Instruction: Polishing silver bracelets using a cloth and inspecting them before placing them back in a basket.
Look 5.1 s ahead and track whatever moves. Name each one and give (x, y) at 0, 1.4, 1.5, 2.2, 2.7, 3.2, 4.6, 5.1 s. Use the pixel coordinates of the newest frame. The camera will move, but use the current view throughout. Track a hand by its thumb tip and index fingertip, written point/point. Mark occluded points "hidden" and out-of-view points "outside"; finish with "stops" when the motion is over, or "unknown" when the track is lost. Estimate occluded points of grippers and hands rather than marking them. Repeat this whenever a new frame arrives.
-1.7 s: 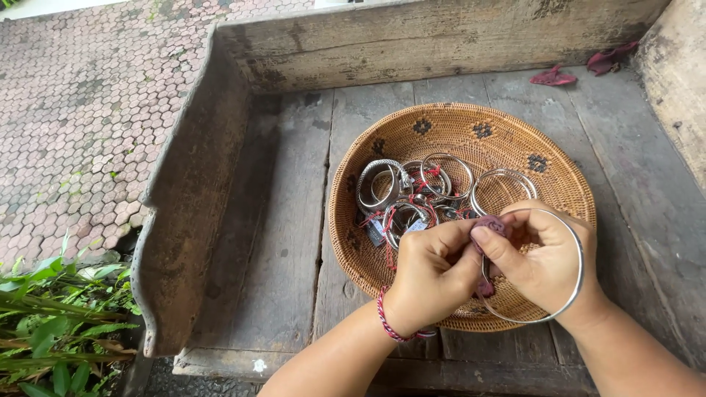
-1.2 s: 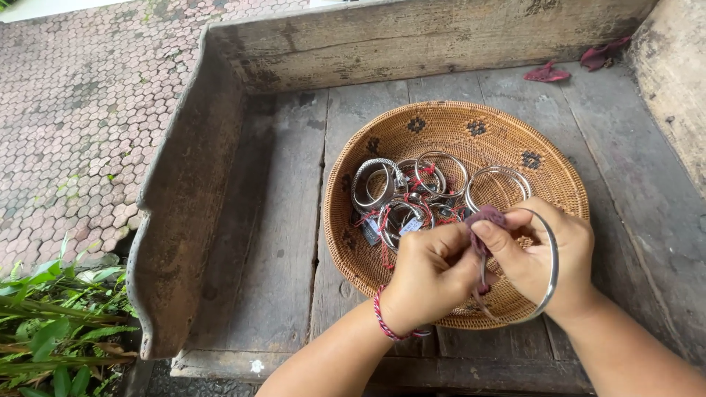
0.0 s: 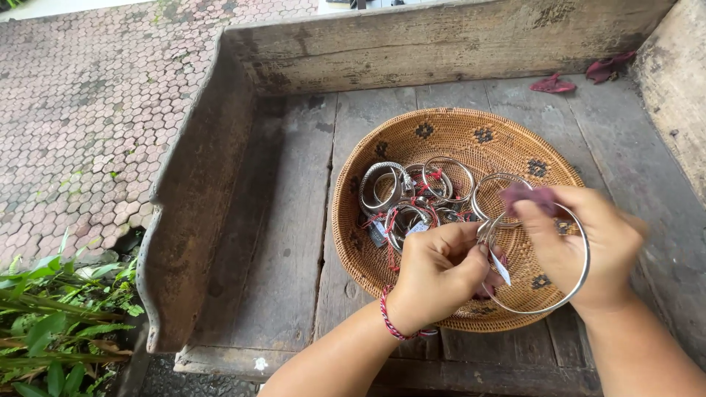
thin silver bangle with tag: (536, 257) (545, 253) (537, 251) (532, 253) (542, 253) (531, 255) (556, 268) (529, 269)
maroon polishing cloth: (527, 198) (487, 219) (490, 217) (516, 201) (522, 199) (486, 226) (512, 222) (490, 225)
left hand: (484, 249)/(504, 240) (507, 266)/(492, 274) (503, 259)/(487, 270) (492, 274)/(472, 287) (490, 270)/(473, 287) (491, 269)/(480, 288) (490, 244)/(487, 256) (499, 263)/(472, 292)
right hand: (523, 201)/(536, 190) (489, 228)/(492, 218) (496, 217)/(498, 217) (518, 206)/(531, 185) (517, 202)/(516, 199) (483, 234)/(483, 232) (517, 229)/(517, 222) (491, 232)/(498, 227)

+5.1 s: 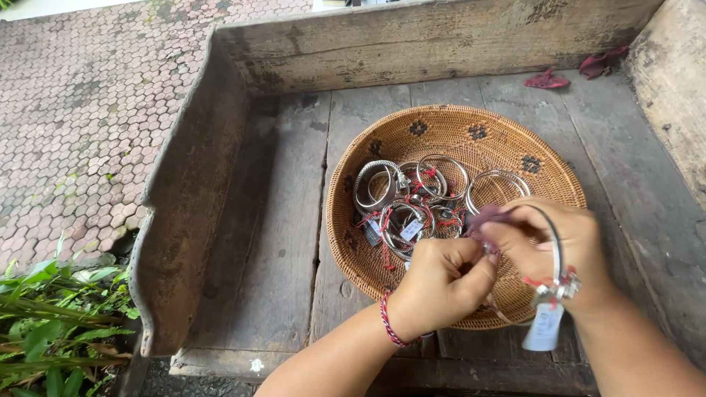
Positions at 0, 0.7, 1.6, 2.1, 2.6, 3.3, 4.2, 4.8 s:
thin silver bangle with tag: (524, 265) (533, 259) (538, 250) (530, 259) (529, 256) (560, 266) (544, 254) (550, 268)
maroon polishing cloth: (485, 222) (504, 206) (522, 194) (502, 207) (476, 226) (494, 233) (501, 202) (485, 226)
left hand: (494, 259)/(467, 289) (488, 256)/(454, 278) (491, 249)/(462, 280) (492, 253)/(453, 278) (488, 256)/(465, 283) (515, 275)/(488, 281) (501, 259)/(477, 284) (501, 261)/(473, 290)
right hand: (486, 228)/(492, 223) (501, 211)/(499, 202) (523, 196)/(548, 168) (500, 212)/(504, 207) (478, 240)/(472, 231) (496, 231)/(494, 231) (497, 206)/(502, 201) (491, 228)/(493, 223)

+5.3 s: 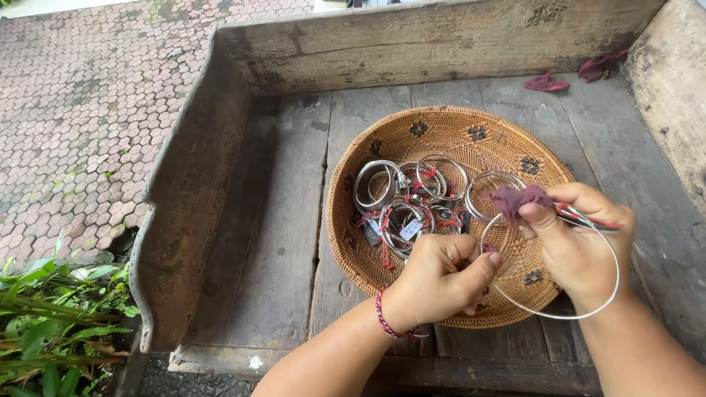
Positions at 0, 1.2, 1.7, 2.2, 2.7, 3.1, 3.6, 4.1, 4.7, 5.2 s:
thin silver bangle with tag: (549, 260) (525, 245) (467, 205) (472, 236) (481, 220) (476, 231) (460, 239) (462, 260) (465, 237) (463, 250)
maroon polishing cloth: (518, 201) (553, 168) (587, 166) (489, 227) (516, 221) (506, 234) (483, 246) (483, 258) (496, 244) (477, 250)
left hand: (500, 258)/(472, 284) (473, 233)/(461, 258) (471, 228)/(457, 237) (469, 237)/(482, 229) (453, 220)/(461, 220) (448, 232)/(461, 230) (439, 248)/(432, 257) (453, 269)/(440, 272) (441, 239)/(432, 255) (448, 258)/(434, 264)
right hand: (522, 204)/(531, 204) (555, 173)/(555, 172) (581, 168)/(598, 159) (491, 254)/(487, 231) (520, 230)/(510, 209) (509, 245)/(500, 235) (484, 252)/(477, 252) (460, 271)/(474, 279) (496, 245)/(489, 243) (479, 253)/(472, 257)

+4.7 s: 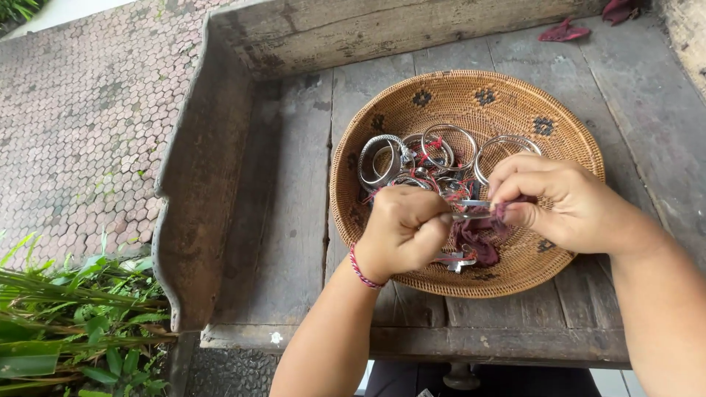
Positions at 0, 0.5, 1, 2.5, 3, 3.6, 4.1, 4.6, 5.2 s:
thin silver bangle with tag: (469, 211) (468, 224) (467, 225) (487, 217) (464, 213) (480, 233) (478, 214) stops
maroon polishing cloth: (503, 215) (482, 223) (479, 229) (532, 218) (494, 223) (485, 240) (507, 221) (484, 225) (496, 222)
left hand: (442, 215)/(434, 232) (452, 233)/(437, 240) (455, 230)/(438, 241) (454, 204)/(429, 233) (441, 202)/(411, 232) (474, 225)/(444, 248) (461, 206)/(438, 229) (467, 207)/(444, 230) (461, 206)/(435, 233)
right hand: (503, 216)/(497, 214) (484, 227)/(479, 231) (480, 233)/(476, 236) (534, 207)/(514, 217) (498, 226)/(485, 226) (487, 249)/(481, 257) (513, 213)/(496, 223) (490, 227)/(483, 227) (498, 222)/(490, 224)

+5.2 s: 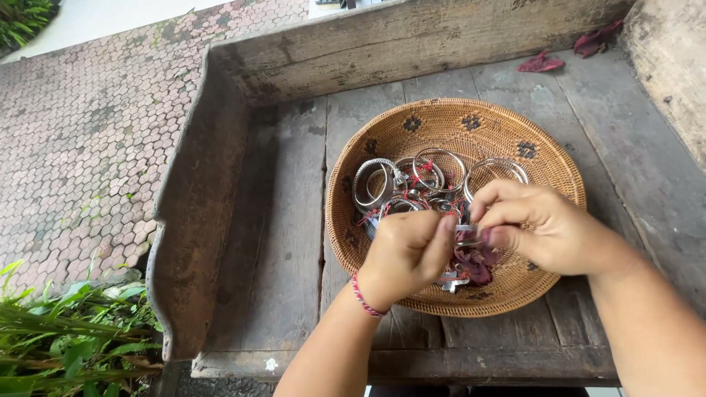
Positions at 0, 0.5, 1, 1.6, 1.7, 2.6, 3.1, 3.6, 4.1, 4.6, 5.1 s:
thin silver bangle with tag: (466, 234) (457, 237) (470, 232) (465, 240) (473, 246) (474, 221) (461, 241) (469, 241) (472, 245) (463, 233) (454, 237)
maroon polishing cloth: (485, 239) (491, 240) (496, 238) (497, 242) (486, 252) (515, 231) (498, 245) (489, 247) (483, 274) (495, 242) (554, 182)
left hand: (451, 224)/(428, 251) (427, 211)/(406, 248) (453, 216)/(453, 224) (440, 222)/(410, 255) (465, 234)/(439, 266) (431, 200)/(435, 224) (439, 220)/(407, 258) (456, 228)/(423, 262) (472, 237)/(436, 270) (443, 209)/(421, 245) (437, 211)/(409, 246)
right hand: (488, 239)/(480, 242) (499, 236)/(483, 242) (495, 234)/(491, 240) (500, 238)/(490, 241) (487, 249)/(476, 249) (521, 224)/(507, 228) (503, 245)/(487, 248) (494, 249)/(481, 250) (477, 267)/(470, 267) (497, 237)/(485, 241) (571, 176)/(548, 178)

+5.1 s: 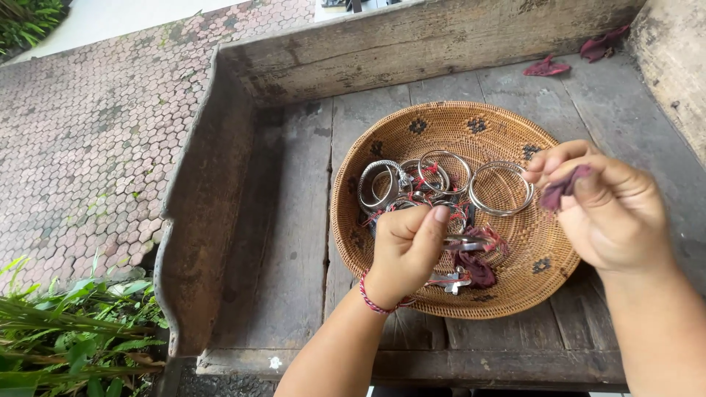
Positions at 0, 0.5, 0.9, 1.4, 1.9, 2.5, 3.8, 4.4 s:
thin silver bangle with tag: (461, 239) (463, 231) (474, 226) (468, 224) (465, 238) (463, 247) hidden (474, 241)
maroon polishing cloth: (563, 186) (502, 217) (514, 209) (482, 254) (497, 240) (485, 259) (486, 260) (497, 239)
left hand: (444, 214)/(415, 248) (438, 208)/(426, 237) (454, 225)/(430, 256) (464, 229)/(428, 256) (438, 223)/(409, 261) (445, 220)/(417, 256) (482, 246)/(457, 263) (461, 222)/(434, 253)
right hand: (580, 180)/(556, 183) (504, 225)/(491, 223) (521, 215)/(504, 212) (476, 251)/(472, 241) (504, 243)/(483, 242) (490, 265)/(477, 260) (486, 263)/(474, 262) (495, 242)/(495, 244)

